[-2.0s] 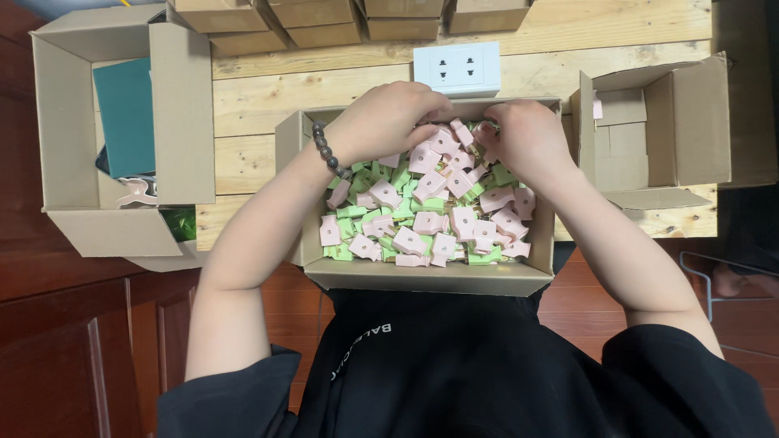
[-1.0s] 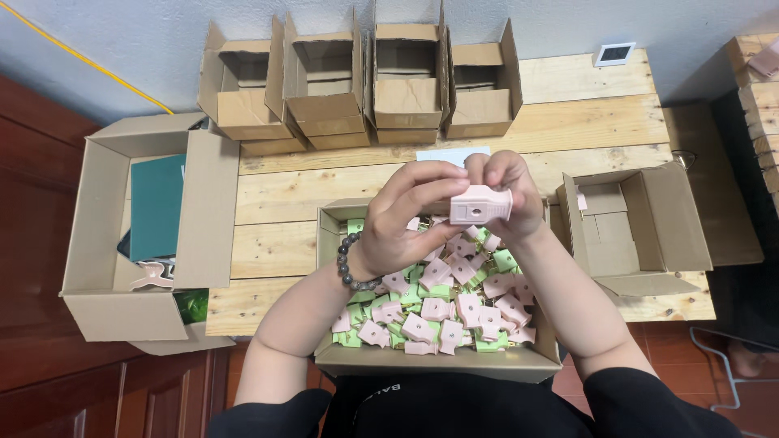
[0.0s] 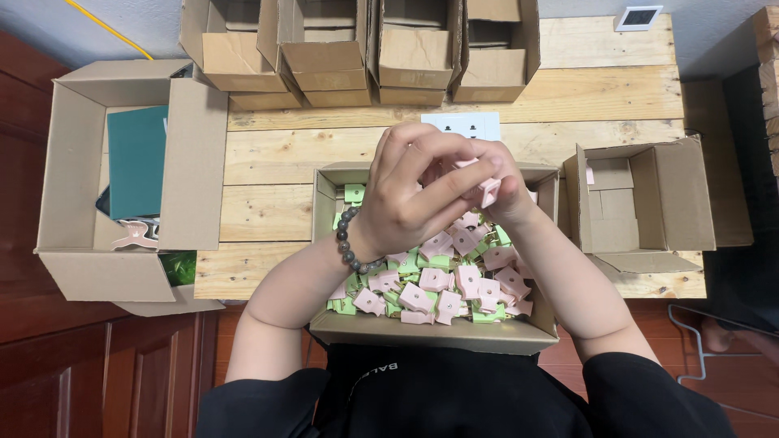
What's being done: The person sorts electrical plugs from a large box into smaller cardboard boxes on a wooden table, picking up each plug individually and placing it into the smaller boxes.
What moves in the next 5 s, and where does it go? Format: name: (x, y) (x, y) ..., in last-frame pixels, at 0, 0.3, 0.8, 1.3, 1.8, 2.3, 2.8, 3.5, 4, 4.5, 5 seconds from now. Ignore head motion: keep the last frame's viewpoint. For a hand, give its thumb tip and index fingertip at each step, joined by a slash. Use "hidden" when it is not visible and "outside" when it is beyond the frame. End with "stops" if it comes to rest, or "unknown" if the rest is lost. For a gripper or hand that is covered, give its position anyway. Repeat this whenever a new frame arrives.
pink two-pin plug: (487, 187) (475, 182) (477, 172) (486, 166) (474, 176) (482, 184) (490, 177) (498, 189) (472, 181) (476, 182) (490, 180)
left hand: (489, 191)/(497, 161) (484, 213)/(478, 173) (482, 194)/(480, 151) (479, 174)/(487, 144) (483, 203)/(476, 150) (482, 190)/(485, 166) (483, 202)/(475, 156) (489, 205)/(489, 162) (481, 190)/(475, 167) (491, 208)/(468, 158) (479, 179)/(481, 150)
right hand: (517, 190)/(440, 158) (520, 179)/(483, 163) (543, 196)/(468, 154) (522, 207)/(471, 131) (541, 178)/(448, 157) (551, 178)/(457, 149) (529, 179)/(500, 170) (551, 200)/(451, 165) (513, 160)/(486, 152) (533, 187)/(493, 173) (528, 191)/(435, 141)

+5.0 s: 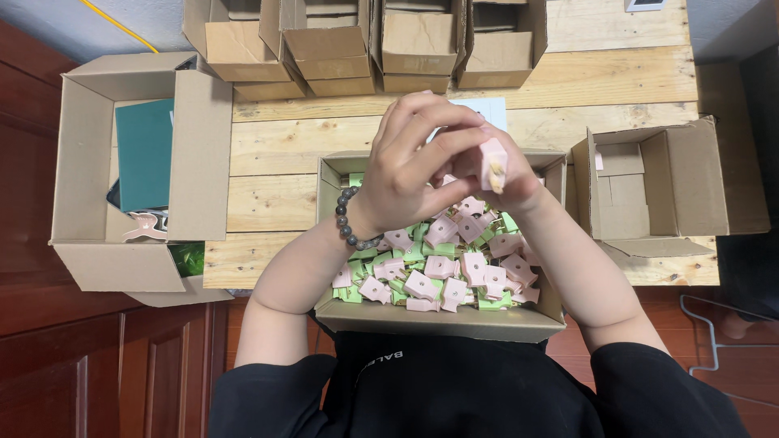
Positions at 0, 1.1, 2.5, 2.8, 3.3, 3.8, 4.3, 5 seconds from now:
pink two-pin plug: (493, 164) (471, 158) (477, 155) (482, 153) (477, 144) (462, 153) (470, 142) (473, 158)
left hand: (482, 163)/(484, 132) (481, 184)/(476, 135) (486, 178)/(465, 143) (488, 171)/(479, 133) (476, 152)/(475, 124) (481, 172)/(462, 126) (472, 149)/(472, 111) (481, 168)/(472, 130)
right hand: (532, 173)/(437, 126) (504, 137)/(491, 164) (543, 161)/(497, 147) (549, 174)/(487, 126) (514, 186)/(474, 93) (487, 138)/(470, 140) (519, 150)/(485, 118) (471, 145)/(459, 149)

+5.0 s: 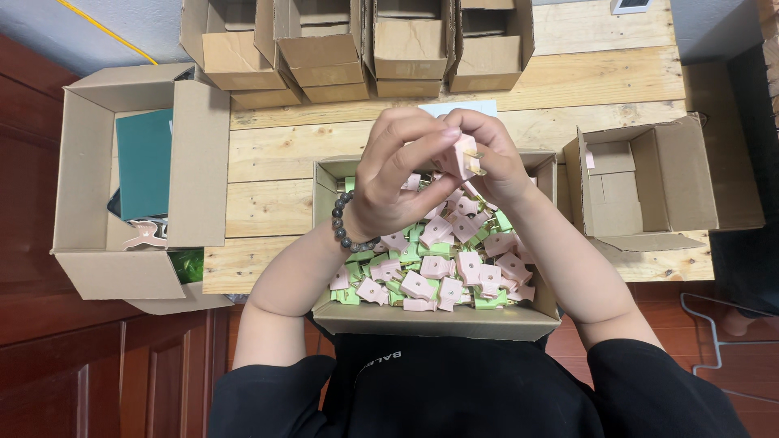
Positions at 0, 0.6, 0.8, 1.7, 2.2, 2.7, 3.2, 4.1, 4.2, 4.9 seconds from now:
pink two-pin plug: (460, 156) (452, 140) (441, 90) hidden hidden (471, 92) (479, 89) (491, 84) (491, 77) (500, 191)
left hand: (466, 165)/(454, 128) (459, 158)/(449, 109) (449, 109)/(436, 53) (451, 98)/(451, 107) (445, 92)/(448, 106) (462, 88)/(472, 92) (470, 84)/(481, 91) (478, 104)/(474, 89) (491, 98)/(476, 80) (468, 197)/(497, 165)
right hand: (458, 144)/(448, 149) (497, 136)/(441, 140) (457, 105)/(434, 110) (445, 174)/(452, 135) (442, 169)/(462, 150) (443, 154)/(464, 133) (453, 161)/(480, 148) (457, 164)/(487, 154) (457, 167)/(486, 157) (491, 202)/(501, 154)

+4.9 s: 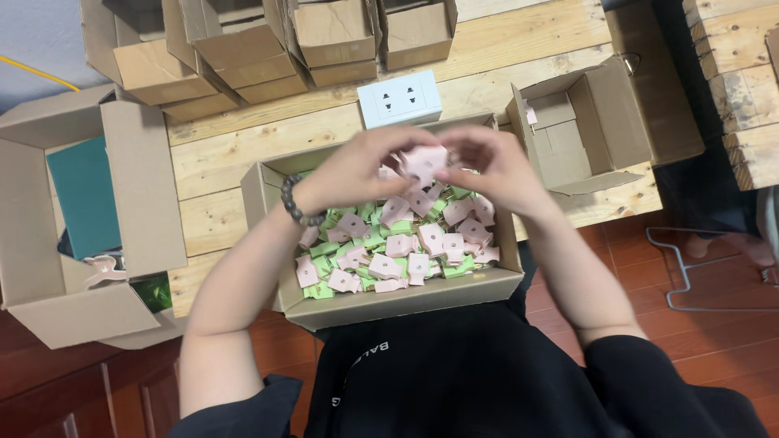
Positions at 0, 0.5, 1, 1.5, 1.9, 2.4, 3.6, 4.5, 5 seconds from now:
pink two-pin plug: (424, 163) (561, 104) (549, 106) (531, 103) stops
pink two-pin plug: hidden hidden hidden hidden hidden (369, 109) (391, 98) (395, 113) (393, 104)
left hand: (414, 175)/(436, 138) (415, 174)/(428, 164) (408, 172)/(418, 167) (405, 166)/(415, 161) (419, 161)/(428, 149) (383, 108)/(381, 64) (381, 124)/(367, 80) (395, 135)/(386, 76) (390, 117)/(379, 79)
right hand: (438, 175)/(440, 127) (568, 108)/(572, 113) (554, 112)/(556, 120) (520, 105)/(558, 119) (442, 155)/(454, 150) (385, 116)/(393, 62) (416, 118)/(428, 52) (411, 140)/(434, 83) (425, 129)/(432, 56)

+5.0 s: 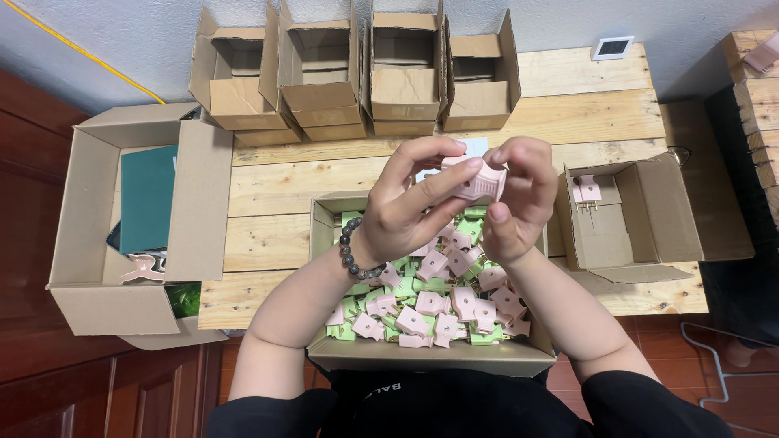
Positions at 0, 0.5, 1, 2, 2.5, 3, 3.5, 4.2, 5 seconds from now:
pink two-pin plug: (475, 181) (478, 188) (477, 184) (464, 183) (447, 193) (462, 190) (464, 193) (464, 198) (479, 188)
left hand: (472, 194)/(474, 163) (482, 209)/(472, 154) (475, 206)/(463, 154) (472, 196)/(462, 160) (470, 214)/(457, 163) (470, 213)/(463, 164) (475, 217)/(467, 166) (481, 212)/(467, 174) (477, 213)/(463, 163)
right hand: (499, 207)/(516, 142) (505, 208)/(505, 172) (508, 200)/(504, 162) (485, 209)/(498, 156) (470, 210)/(457, 158) (474, 211)/(483, 151) (484, 216)/(488, 156) (468, 232)/(495, 180) (506, 200)/(492, 168)

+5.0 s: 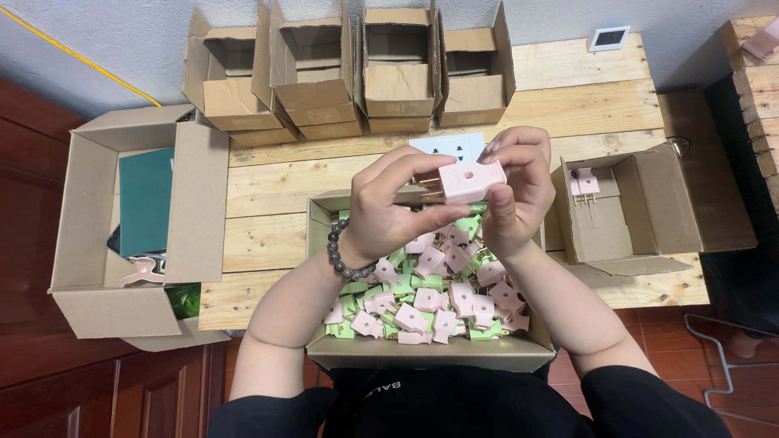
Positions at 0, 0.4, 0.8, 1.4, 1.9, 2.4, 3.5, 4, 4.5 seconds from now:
pink two-pin plug: (471, 180) (471, 167) (466, 168) (455, 177) (463, 169) (452, 171) (457, 185) (470, 178) (480, 176)
left hand: (469, 205)/(454, 154) (459, 187)/(455, 145) (451, 179)/(451, 138) (462, 200)/(456, 159) (456, 195)/(442, 146) (443, 182)/(455, 163) (467, 203)/(458, 166) (461, 188)/(467, 154) (462, 200)/(454, 149)
right hand: (498, 192)/(485, 160) (496, 180)/(493, 141) (481, 187)/(494, 147) (476, 173)/(454, 144) (497, 170)/(489, 150) (479, 181)/(488, 158) (489, 192)/(486, 145) (470, 205)/(489, 152) (514, 196)/(503, 158)

